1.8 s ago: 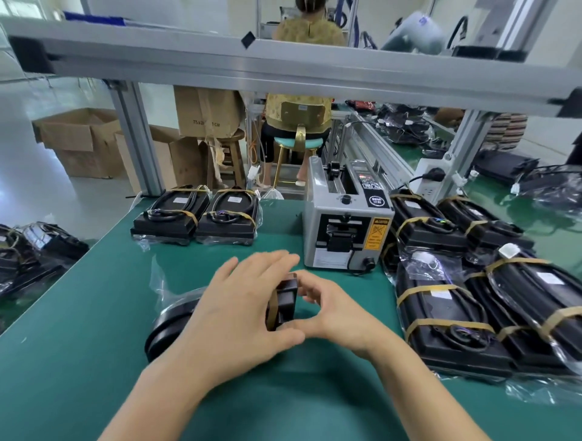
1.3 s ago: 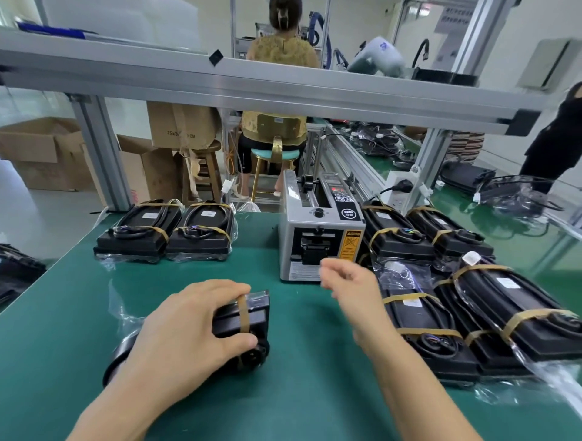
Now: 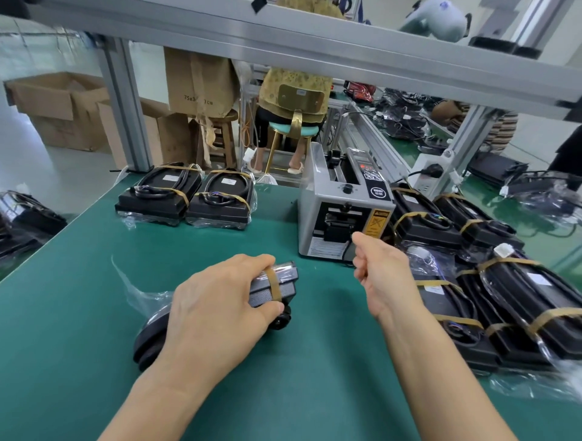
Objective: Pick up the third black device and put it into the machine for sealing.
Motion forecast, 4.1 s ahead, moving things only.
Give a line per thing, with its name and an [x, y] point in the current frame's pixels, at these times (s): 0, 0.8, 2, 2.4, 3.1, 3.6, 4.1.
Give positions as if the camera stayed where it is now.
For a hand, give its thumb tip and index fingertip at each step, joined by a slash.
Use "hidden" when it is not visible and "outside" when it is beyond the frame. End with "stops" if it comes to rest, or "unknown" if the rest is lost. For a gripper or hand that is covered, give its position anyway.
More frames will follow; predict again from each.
black device with cable in plastic film: [218, 311] [217, 312] [260, 284] [251, 272] [267, 271] [289, 270] [294, 273]
left hand: [282, 296]/[276, 248] [281, 295]/[275, 248] [241, 306]/[237, 234] [226, 283]/[222, 205] [275, 298]/[285, 245] [294, 313]/[302, 248] [297, 314]/[305, 250]
right hand: [351, 236]/[358, 246] [300, 230]/[305, 243] [278, 321]/[273, 224] [276, 281]/[263, 230] [304, 286]/[279, 230] [352, 217]/[349, 227] [352, 214]/[348, 219]

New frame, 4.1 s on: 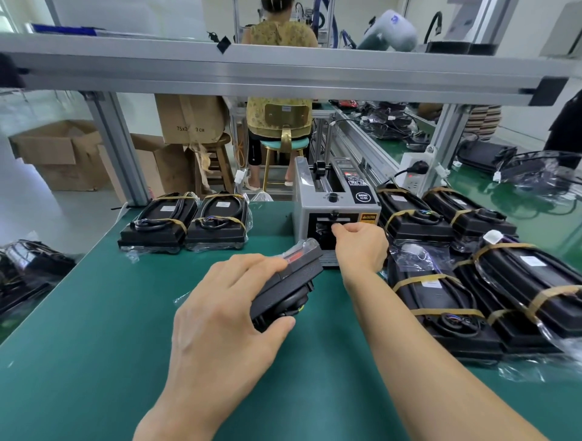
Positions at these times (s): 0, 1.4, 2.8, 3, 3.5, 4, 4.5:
black device with cable in plastic film: [282, 286] [253, 294] [205, 305] [235, 314] [254, 325] [249, 324] [256, 318]
left hand: [289, 326]/[289, 264] [281, 324]/[244, 245] [147, 336]/[137, 297] [188, 327]/[182, 289] [204, 316]/[208, 311] [192, 307]/[188, 292] [218, 365]/[207, 308]
right hand: [341, 222]/[338, 227] [275, 266]/[272, 268] [227, 323]/[214, 270] [254, 330]/[236, 282] [271, 336]/[251, 295] [270, 333]/[249, 291] [305, 280]/[303, 242]

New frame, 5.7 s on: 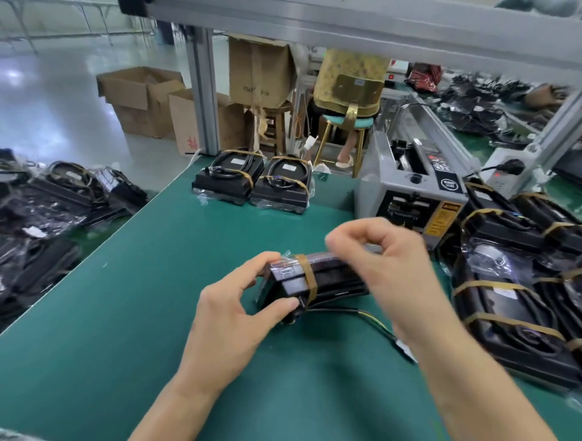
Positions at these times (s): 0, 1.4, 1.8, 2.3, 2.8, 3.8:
left hand: [295, 307]/[293, 264] [254, 301]/[256, 247] [286, 294]/[291, 230] [347, 306]/[345, 269] [353, 302]/[348, 268] [355, 291]/[343, 256]
right hand: [324, 237]/[327, 241] [365, 255]/[365, 266] [343, 245]/[356, 261] [366, 249]/[369, 258] [421, 208]/[412, 216] [353, 264]/[359, 269]

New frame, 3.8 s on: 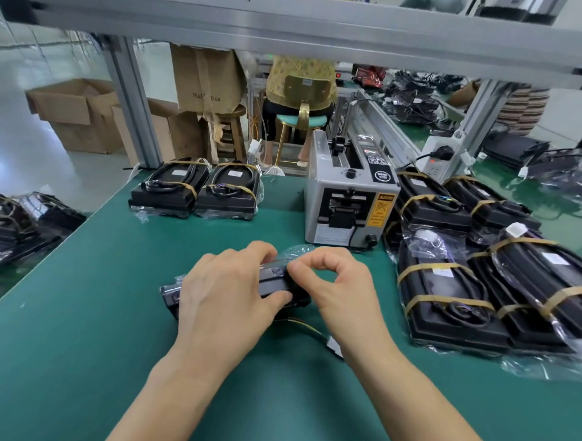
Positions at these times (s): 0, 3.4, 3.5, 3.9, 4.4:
black device with cable in plastic film: [255, 289] hidden hidden [251, 169] [279, 175]

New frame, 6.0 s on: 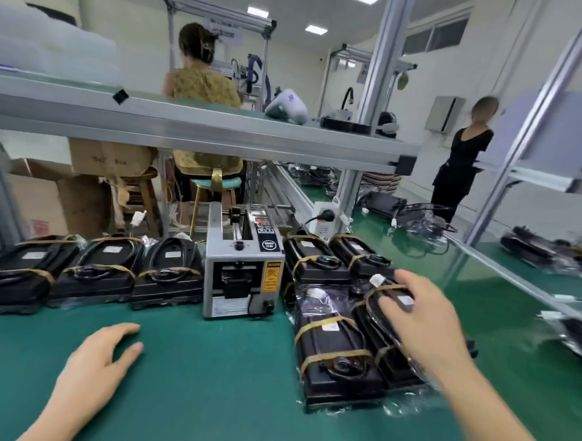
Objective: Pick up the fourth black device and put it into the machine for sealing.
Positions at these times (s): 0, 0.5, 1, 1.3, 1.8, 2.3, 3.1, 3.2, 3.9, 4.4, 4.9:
black device with cable and two tan bands: [409, 323] [418, 326] [398, 330] [328, 347] [234, 337] [171, 368] [121, 360] [116, 358] [123, 351] [131, 361] [138, 354]
left hand: [133, 357]/[136, 338] [139, 358]/[138, 337] [142, 352]/[140, 335] [245, 328]/[241, 303] [251, 379]/[218, 261] [191, 389]/[171, 286] [149, 393]/[135, 318] [151, 387]/[136, 319] [168, 374]/[145, 316] [165, 376]/[150, 323] [154, 366]/[168, 307]
right hand: [377, 298]/[389, 268] [383, 323]/[419, 288] [365, 344]/[394, 278] [294, 383]/[327, 267] [176, 417]/[279, 298] [172, 367]/[180, 305] [170, 361]/[168, 298] [213, 304]/[210, 286] [179, 291]/[177, 310] [173, 331]/[171, 330] [171, 329]/[165, 322]

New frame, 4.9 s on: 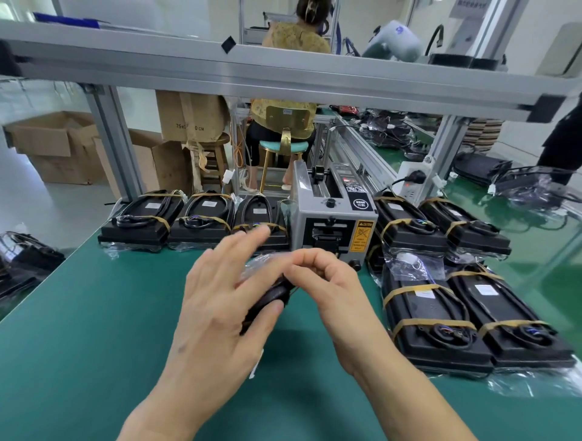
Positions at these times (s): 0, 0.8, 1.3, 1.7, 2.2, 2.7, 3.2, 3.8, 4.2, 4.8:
black device with cable and two tan bands: [268, 289] [265, 288] [253, 283] [238, 293] [239, 308] [257, 310] [261, 322] [264, 323] [252, 293] [252, 296]
left hand: [278, 302]/[287, 252] [283, 307]/[276, 260] [277, 299]/[270, 256] [247, 299]/[235, 253] [165, 304]/[190, 256] [255, 314]/[245, 276] [220, 284]/[225, 293] [256, 335]/[248, 292] [242, 326]/[229, 282] [238, 329]/[225, 286]
right hand: [283, 273]/[279, 266] [336, 230]/[335, 235] [296, 235]/[296, 244] [275, 276]/[271, 251] [254, 335]/[252, 257] [266, 323]/[255, 256] [246, 290]/[245, 275] [248, 272]/[262, 293] [335, 236]/[332, 246] [336, 229]/[335, 234]

